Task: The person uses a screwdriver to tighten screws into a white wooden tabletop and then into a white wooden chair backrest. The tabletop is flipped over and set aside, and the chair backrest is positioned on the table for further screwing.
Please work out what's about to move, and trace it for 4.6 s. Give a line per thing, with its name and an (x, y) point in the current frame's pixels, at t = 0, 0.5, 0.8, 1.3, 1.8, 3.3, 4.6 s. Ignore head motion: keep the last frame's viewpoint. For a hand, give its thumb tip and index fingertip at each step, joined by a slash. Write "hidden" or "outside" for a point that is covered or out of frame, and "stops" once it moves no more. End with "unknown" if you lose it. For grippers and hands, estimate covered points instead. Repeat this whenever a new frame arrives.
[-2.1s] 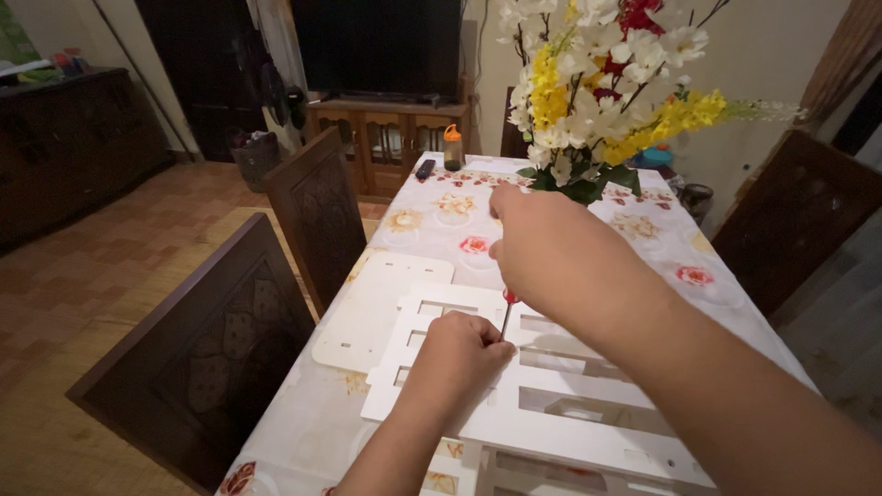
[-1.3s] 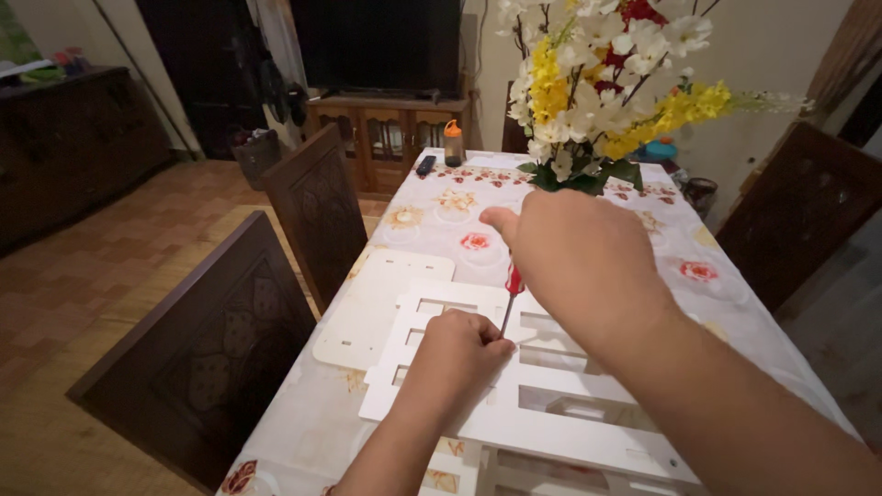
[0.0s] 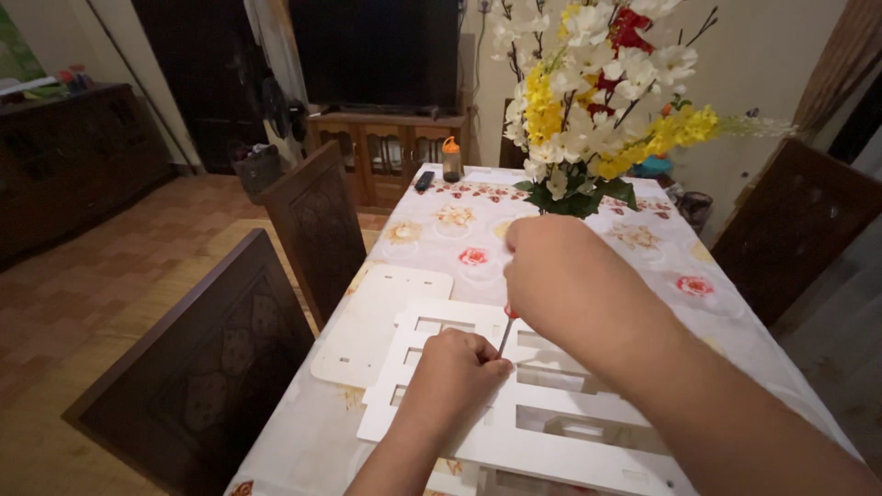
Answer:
red and white handled screwdriver: (511, 314) (499, 335) (505, 330) (503, 337) (509, 340) (555, 330) outside
left hand: (507, 366)/(496, 371) (507, 364)/(496, 373) (507, 365)/(498, 374) (506, 365)/(494, 379) (509, 365)/(497, 376) (488, 343)/(488, 326) outside
right hand: (514, 273)/(522, 274) (475, 276)/(514, 253) (510, 274)/(528, 276) (497, 291)/(475, 271) (523, 307)/(508, 291) (590, 346)/(584, 332) outside

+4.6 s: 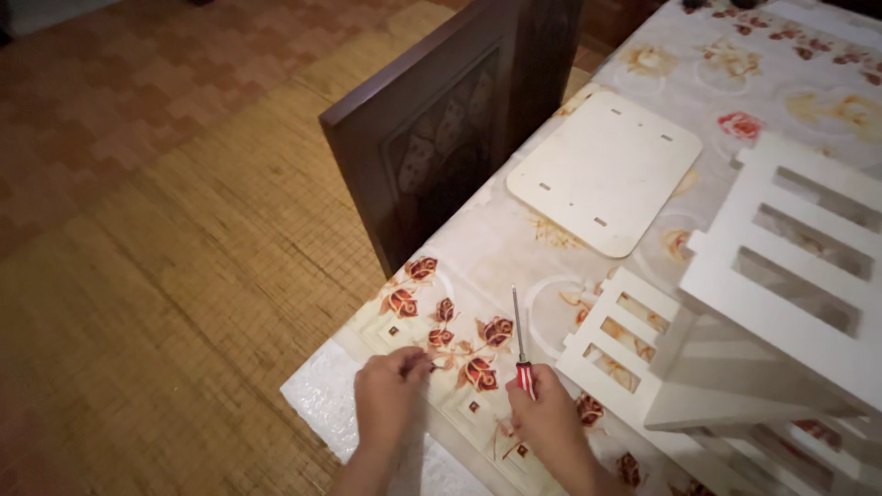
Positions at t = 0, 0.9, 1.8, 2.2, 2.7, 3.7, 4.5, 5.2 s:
red and white handled screwdriver: (524, 366) (505, 360) (499, 350) (497, 350) (498, 353) (499, 341) outside outside
small metal screw: (436, 366) hidden (399, 408) (400, 415) (401, 423) (436, 368) hidden hidden
left hand: (426, 364)/(419, 353) (410, 392)/(402, 374) (418, 421)/(378, 369) (407, 401)/(405, 402) (418, 411)/(403, 398) (424, 361)/(433, 352) outside outside
right hand: (512, 386)/(512, 379) (491, 382)/(496, 382) (488, 364)/(484, 361) (488, 365)/(483, 361) (486, 366)/(481, 362) (484, 357)/(486, 352) unknown

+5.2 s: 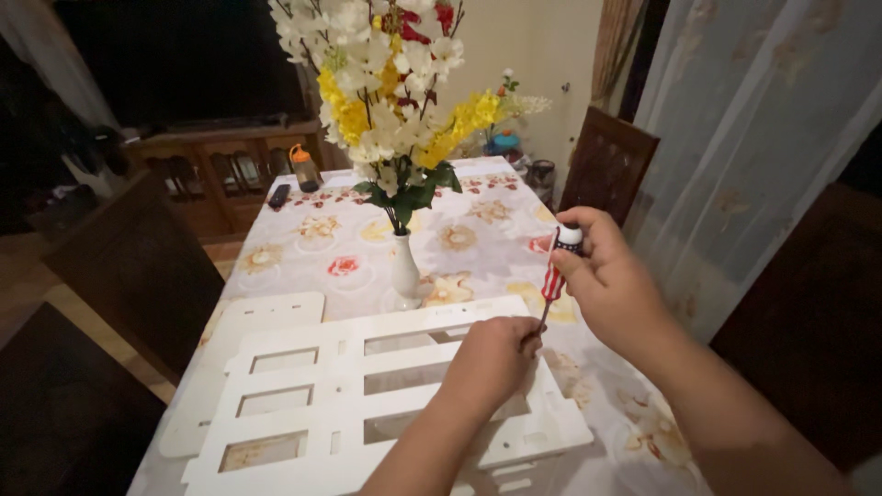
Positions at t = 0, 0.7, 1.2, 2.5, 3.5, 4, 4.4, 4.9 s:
red and white handled screwdriver: (554, 281) (536, 295) (529, 296) (550, 308) (540, 306) (545, 301) (549, 297) (542, 292)
left hand: (536, 340)/(542, 330) (535, 352)/(535, 345) (532, 357)/(531, 353) stops
right hand: (553, 258)/(556, 225) (542, 231)/(534, 242) (506, 219)/(501, 245) (560, 283)/(555, 277) (532, 273)/(490, 256) (527, 269)/(542, 255) (561, 276)/(536, 273) (547, 266)/(530, 245)

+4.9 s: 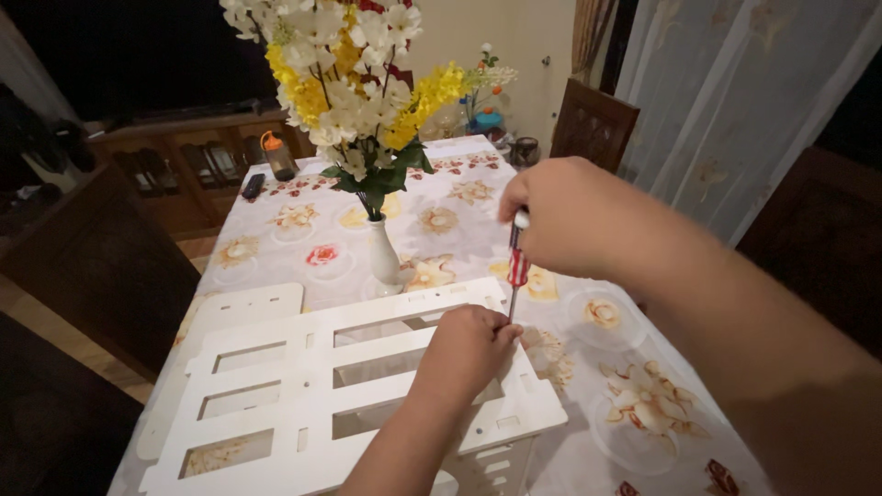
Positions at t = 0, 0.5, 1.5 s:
right hand: (523, 241)/(504, 219) (488, 227)/(531, 188) (510, 230)/(549, 233)

